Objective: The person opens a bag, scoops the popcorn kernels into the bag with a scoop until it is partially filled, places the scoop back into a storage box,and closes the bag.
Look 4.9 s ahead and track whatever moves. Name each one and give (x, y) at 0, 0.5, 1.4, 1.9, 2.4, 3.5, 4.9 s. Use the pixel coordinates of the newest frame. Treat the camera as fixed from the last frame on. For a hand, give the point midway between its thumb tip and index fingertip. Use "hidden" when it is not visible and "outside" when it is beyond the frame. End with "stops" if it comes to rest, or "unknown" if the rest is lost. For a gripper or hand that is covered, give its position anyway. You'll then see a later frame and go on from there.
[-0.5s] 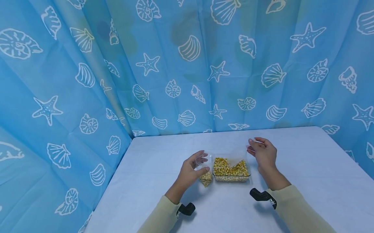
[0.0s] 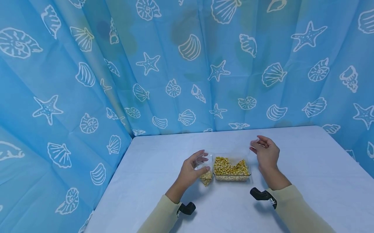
translucent plastic scoop: (238, 155) (242, 154) (235, 161) (233, 162) (234, 161) (235, 159) (232, 144)
right hand: (254, 137) (255, 135) (249, 144) (244, 147) (247, 147) (254, 148) (252, 133)

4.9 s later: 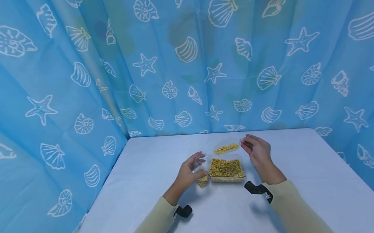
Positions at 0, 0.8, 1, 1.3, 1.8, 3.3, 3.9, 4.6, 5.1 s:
translucent plastic scoop: (228, 146) (220, 144) (219, 144) (217, 144) stops
right hand: (247, 134) (239, 132) (236, 132) (235, 132) (233, 132) stops

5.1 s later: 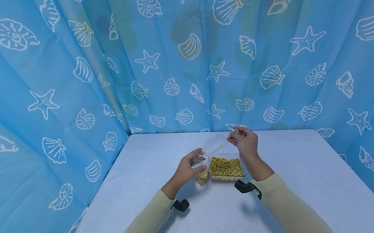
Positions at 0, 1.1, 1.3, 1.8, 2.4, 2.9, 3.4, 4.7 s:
translucent plastic scoop: (216, 144) (230, 144) (233, 148) (231, 152) (227, 157) (226, 159) (225, 161) (225, 163)
right hand: (233, 129) (245, 128) (250, 132) (244, 138) (240, 141) (240, 144) (237, 146) (239, 146)

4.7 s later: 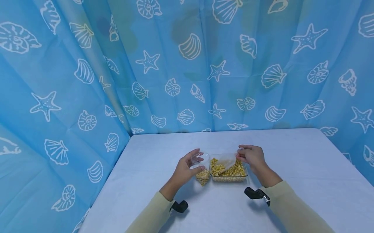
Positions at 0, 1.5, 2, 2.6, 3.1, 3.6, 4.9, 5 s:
translucent plastic scoop: (227, 163) (228, 152) (224, 145) (219, 146) (218, 147) (216, 149) (212, 151) (212, 151)
right hand: (240, 146) (248, 142) (245, 135) (239, 135) (239, 136) (236, 138) (231, 137) (231, 137)

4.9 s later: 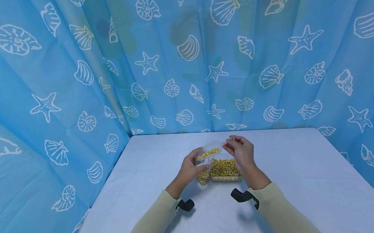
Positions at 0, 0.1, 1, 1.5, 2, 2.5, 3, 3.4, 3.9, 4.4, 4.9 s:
translucent plastic scoop: (211, 151) (211, 151) (209, 150) (210, 150) (220, 146) (235, 146) (240, 149) (241, 153) (237, 160) (233, 164) (231, 165)
right hand: (230, 137) (229, 137) (228, 135) (229, 135) (237, 133) (250, 130) (252, 133) (249, 134) (249, 139) (247, 145) (244, 149)

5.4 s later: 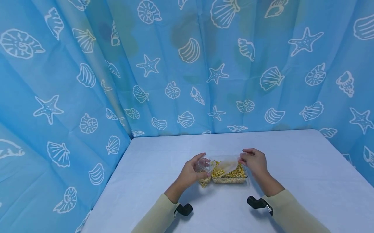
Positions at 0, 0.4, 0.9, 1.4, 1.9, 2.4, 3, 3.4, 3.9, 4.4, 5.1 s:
translucent plastic scoop: (229, 165) (227, 166) (228, 164) (229, 162) (230, 157) (230, 153) (222, 150) (217, 149) (214, 148) (211, 149) (207, 152)
right hand: (242, 150) (241, 151) (244, 150) (247, 150) (250, 145) (251, 140) (243, 138) (239, 138) (234, 136) (231, 136) (226, 136)

